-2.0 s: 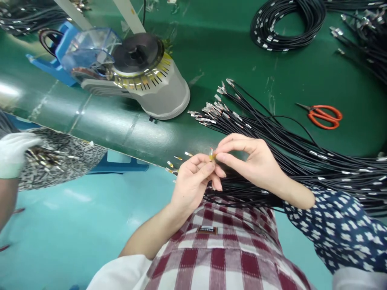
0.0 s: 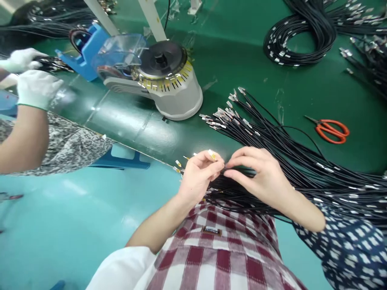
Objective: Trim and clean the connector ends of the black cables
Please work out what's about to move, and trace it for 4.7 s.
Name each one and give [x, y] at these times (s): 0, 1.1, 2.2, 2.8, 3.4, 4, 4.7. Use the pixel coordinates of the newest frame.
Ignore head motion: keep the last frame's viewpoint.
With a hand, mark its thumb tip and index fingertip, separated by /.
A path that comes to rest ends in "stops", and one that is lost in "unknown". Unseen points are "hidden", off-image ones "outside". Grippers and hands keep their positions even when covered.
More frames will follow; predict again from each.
small yellow tape strip: hidden hidden [245, 159] [234, 163] [232, 163] [231, 161] hidden
left hand: [226, 161]/[217, 163] [207, 158]/[209, 154] [235, 167]/[234, 162] [239, 175]/[229, 163] [239, 174]/[228, 162] [234, 169]/[228, 160] [225, 164]/[227, 159]
right hand: [228, 169]/[230, 166] [245, 136]/[244, 141] [248, 159]/[254, 155] [233, 166]/[242, 162] [229, 166]/[240, 164] [227, 164]/[239, 164] [230, 160]/[232, 169]

